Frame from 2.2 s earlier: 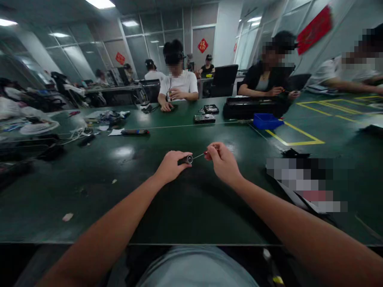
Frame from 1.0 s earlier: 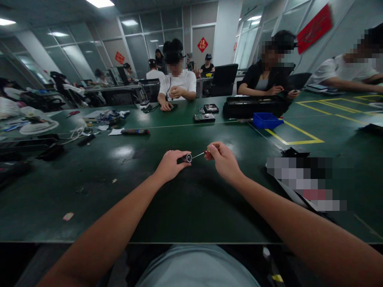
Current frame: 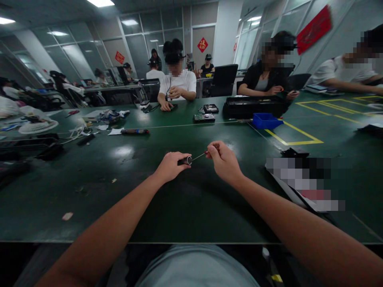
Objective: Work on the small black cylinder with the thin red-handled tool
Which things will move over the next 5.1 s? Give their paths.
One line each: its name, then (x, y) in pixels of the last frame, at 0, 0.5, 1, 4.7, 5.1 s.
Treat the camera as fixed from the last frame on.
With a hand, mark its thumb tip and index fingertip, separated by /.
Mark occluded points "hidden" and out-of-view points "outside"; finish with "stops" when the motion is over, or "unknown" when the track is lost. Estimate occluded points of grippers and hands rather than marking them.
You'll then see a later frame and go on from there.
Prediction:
small black cylinder: hidden hidden hidden (61, 156) (156, 149)
left hand: (190, 166)/(192, 156) (189, 167)/(192, 157) (187, 159)/(187, 147) (70, 150)/(70, 145) (158, 149)/(163, 140)
right hand: (210, 146)/(207, 150) (210, 146)/(208, 149) (207, 147)/(207, 152) stops

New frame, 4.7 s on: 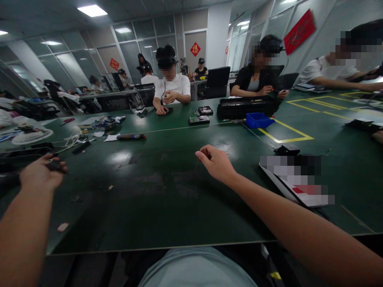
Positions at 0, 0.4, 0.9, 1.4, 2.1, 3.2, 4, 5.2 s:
thin red-handled screwdriver: (200, 160) (201, 160) (202, 162) (199, 153) (199, 156) (199, 153) stops
small black cylinder: (55, 166) (151, 154) (190, 167) (183, 162) stops
left hand: (64, 160)/(64, 154) (152, 154)/(158, 145) (193, 172)/(196, 164) (187, 167)/(189, 156) (189, 168)/(190, 156) (185, 165)/(186, 154) (188, 167)/(190, 156) (186, 168)/(189, 157)
right hand: (197, 152)/(199, 157) (198, 152)/(199, 155) (199, 150)/(203, 157) (206, 146)/(203, 148) (200, 150)/(203, 155) (203, 146)/(200, 149) (209, 141)/(206, 148) (206, 145)/(204, 149)

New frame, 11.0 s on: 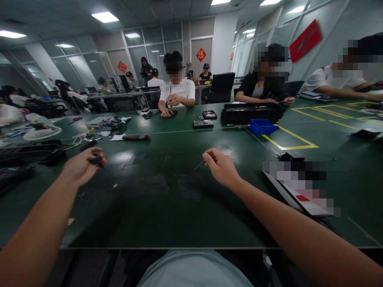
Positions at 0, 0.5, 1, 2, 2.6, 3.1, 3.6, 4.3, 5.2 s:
small black cylinder: (96, 161) (189, 165) (183, 165) (185, 165) (186, 166) (186, 166) (187, 168) (185, 164) (186, 165)
left hand: (98, 159)/(101, 152) (189, 167)/(196, 161) (187, 170)/(190, 161) (190, 170)/(192, 160) (190, 171)/(193, 161) (190, 171)/(193, 161) (190, 172)/(194, 162) (190, 169)/(192, 157) (190, 170)/(192, 159)
right hand: (204, 154)/(203, 159) (204, 154)/(205, 157) (208, 150)/(208, 155) (201, 156)/(208, 162) (206, 153)/(202, 158) (206, 153)/(204, 155) (210, 148)/(209, 154) (208, 149)/(208, 153) (207, 152)/(203, 156)

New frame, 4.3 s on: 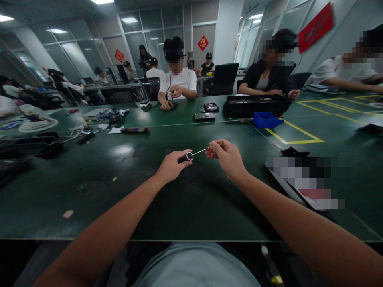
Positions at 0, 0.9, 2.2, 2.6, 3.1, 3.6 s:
thin red-handled screwdriver: (206, 149) (206, 153) (210, 148) (210, 150) (214, 144) (219, 140)
small black cylinder: (186, 158) (187, 158) (188, 159) (188, 160) (181, 150) (199, 163)
small dark cylinder insert: hidden hidden hidden (197, 163) (197, 163) (206, 166)
left hand: (191, 163)/(192, 151) (191, 163)/(193, 152) (191, 164)/(195, 153) (191, 163)/(195, 154) (186, 153)/(185, 144) (202, 166)/(207, 166)
right hand: (211, 142)/(210, 147) (210, 145)/(205, 149) (216, 139)/(214, 144) (215, 142)/(212, 147) (223, 138)/(219, 140) (229, 134)/(225, 136)

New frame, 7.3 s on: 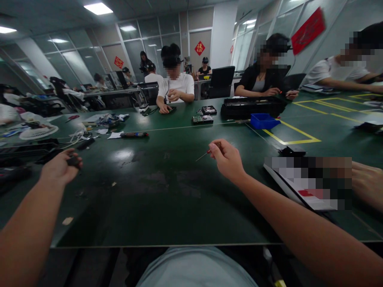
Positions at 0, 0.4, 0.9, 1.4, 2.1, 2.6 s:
small black cylinder: hidden (159, 156) (189, 167) (186, 162) stops
right hand: (211, 145)/(209, 148) (209, 146)/(208, 150) (209, 145)/(207, 151) (208, 147)/(205, 149) (201, 153)/(208, 157) (205, 152)/(202, 155)

